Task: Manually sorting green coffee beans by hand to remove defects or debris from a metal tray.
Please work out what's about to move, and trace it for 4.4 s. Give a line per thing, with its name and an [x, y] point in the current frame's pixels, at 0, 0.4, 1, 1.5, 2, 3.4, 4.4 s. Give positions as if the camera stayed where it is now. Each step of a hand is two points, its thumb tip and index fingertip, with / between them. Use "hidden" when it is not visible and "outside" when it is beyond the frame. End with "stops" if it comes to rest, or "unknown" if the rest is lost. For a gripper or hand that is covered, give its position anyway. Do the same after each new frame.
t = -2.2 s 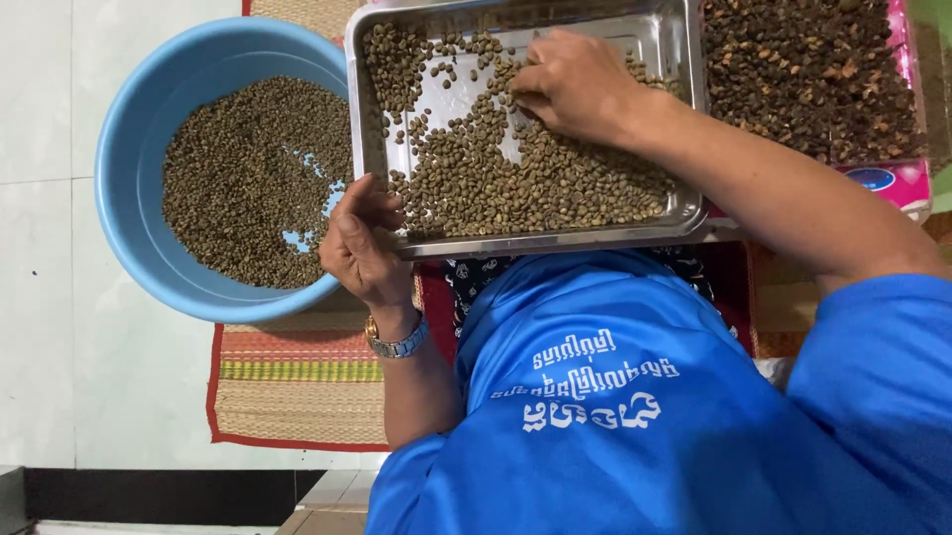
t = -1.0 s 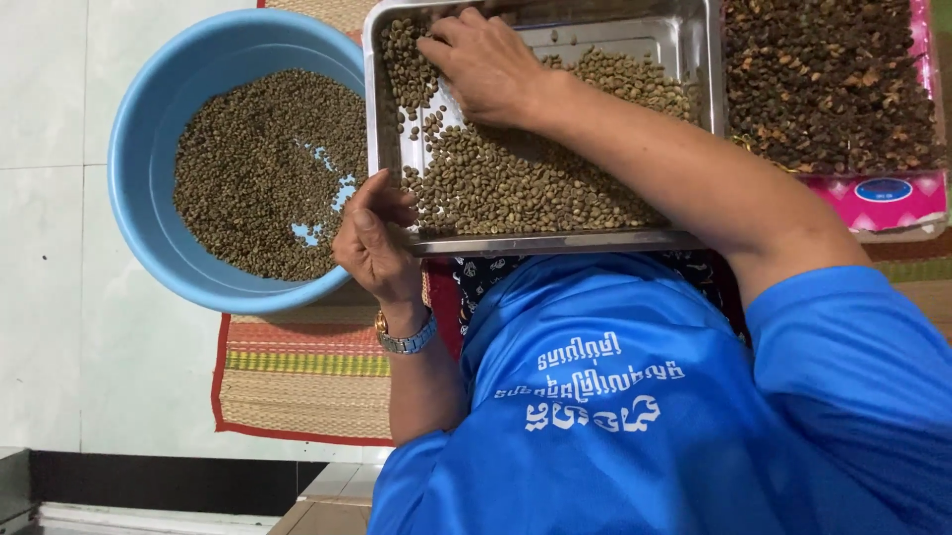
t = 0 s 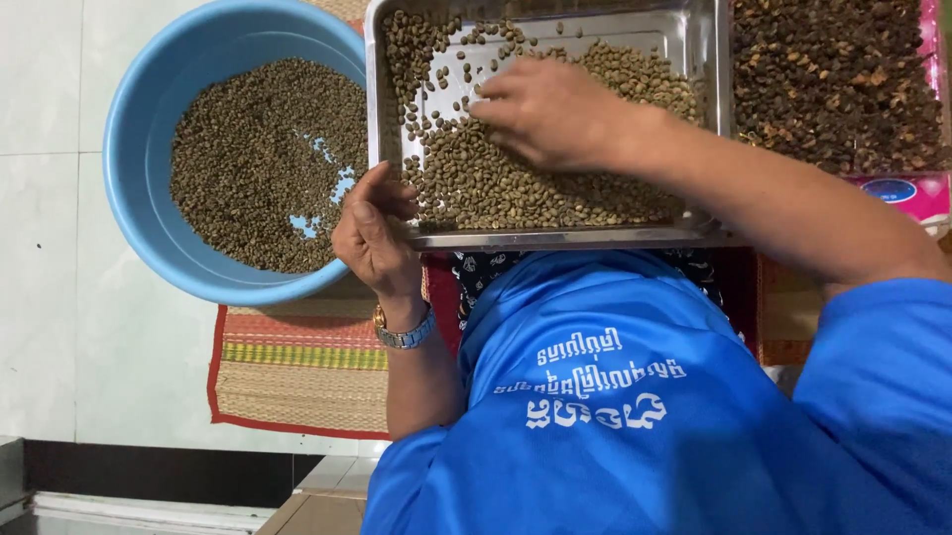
right hand: [496, 135]/[476, 111] [474, 202]/[461, 179] [480, 61]/[456, 40] [444, 70]/[433, 66] [411, 63]/[398, 52] [470, 127]/[482, 132] [450, 90]/[439, 100]

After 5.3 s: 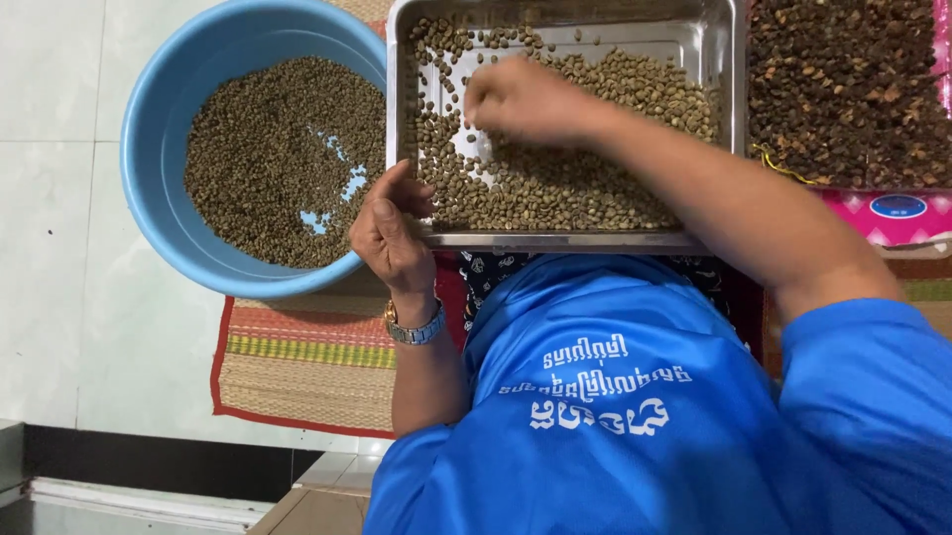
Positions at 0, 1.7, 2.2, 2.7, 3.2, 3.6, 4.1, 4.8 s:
right hand: [475, 112]/[473, 117] [495, 37]/[490, 39] unknown

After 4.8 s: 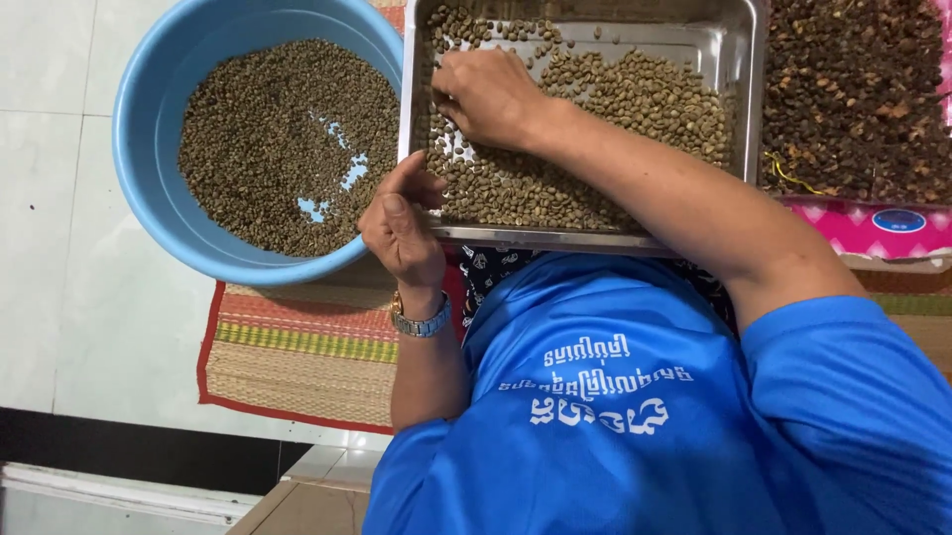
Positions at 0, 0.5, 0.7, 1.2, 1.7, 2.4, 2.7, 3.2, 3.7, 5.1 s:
left hand: [392, 197]/[421, 154] [396, 196]/[422, 156] [397, 195]/[423, 155] [396, 195]/[422, 153] [397, 195]/[420, 155] [395, 195]/[422, 155] [398, 196]/[423, 155] [400, 193]/[424, 153] [400, 193]/[424, 153] [418, 186]/[434, 169]
right hand: [451, 95]/[450, 97] [442, 101]/[447, 109] [459, 107]/[460, 111] [448, 105]/[460, 110] [458, 99]/[467, 101] [463, 110]/[471, 110] [465, 98]/[475, 94] [453, 111]/[454, 109] [460, 112]/[468, 103] [508, 96]/[507, 106]

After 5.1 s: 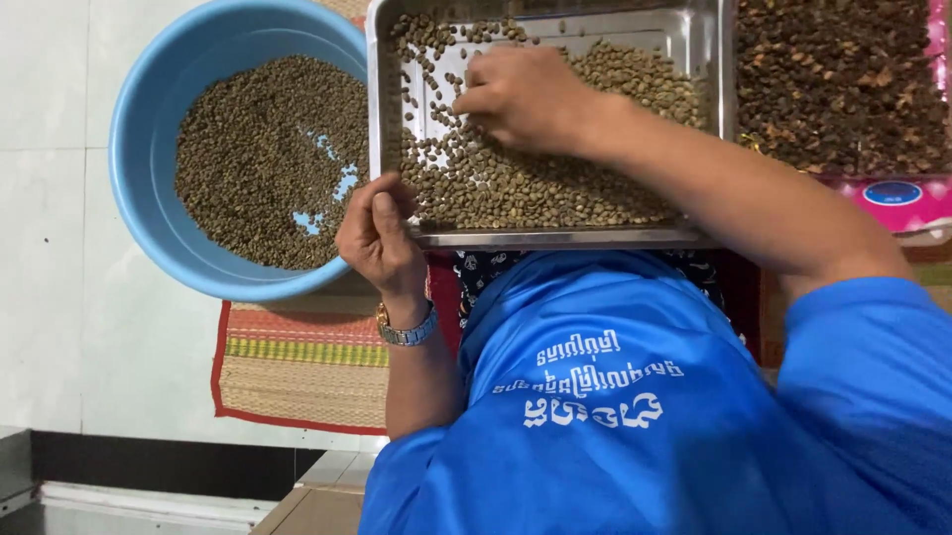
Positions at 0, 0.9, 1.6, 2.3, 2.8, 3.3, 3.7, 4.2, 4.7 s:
left hand: [383, 193]/[398, 176] [372, 197]/[375, 167] [372, 201]/[379, 166] [368, 203]/[379, 168] [303, 189]/[318, 161] [334, 145]/[344, 128] [393, 105]/[395, 91] [463, 62]/[466, 70] [463, 52]/[469, 65]
right hand: [473, 98]/[474, 108] [412, 63]/[411, 58] [411, 36]/[428, 40] [415, 74]/[402, 75] [442, 94]/[444, 105] unknown

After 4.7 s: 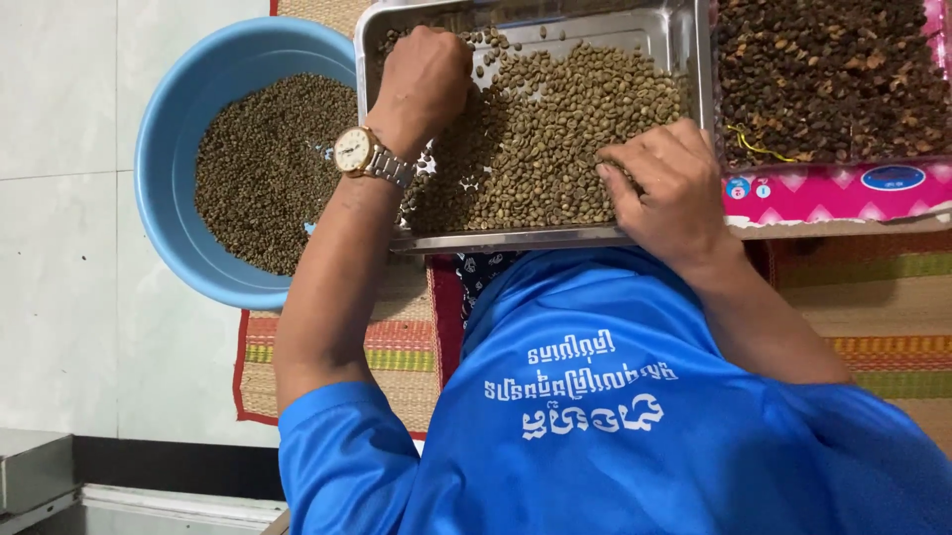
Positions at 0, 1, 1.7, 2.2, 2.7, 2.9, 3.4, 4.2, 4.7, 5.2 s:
left hand: [451, 60]/[458, 73] [579, 95]/[557, 109] [478, 55]/[491, 40] [423, 86]/[440, 85] [445, 86]/[452, 93] [432, 92]/[434, 104] [567, 122]/[553, 136] [402, 61]/[408, 40] [405, 53]/[419, 53] [425, 21]/[440, 22]
right hand: [608, 163]/[604, 155] [594, 110]/[580, 123] [781, 27]/[777, 31] [884, 37]/[883, 24] [779, 45]/[787, 27] [696, 78]/[699, 59] [556, 117]/[529, 130] [848, 4]/outside [630, 126]/[637, 97] [600, 160]/[600, 127]

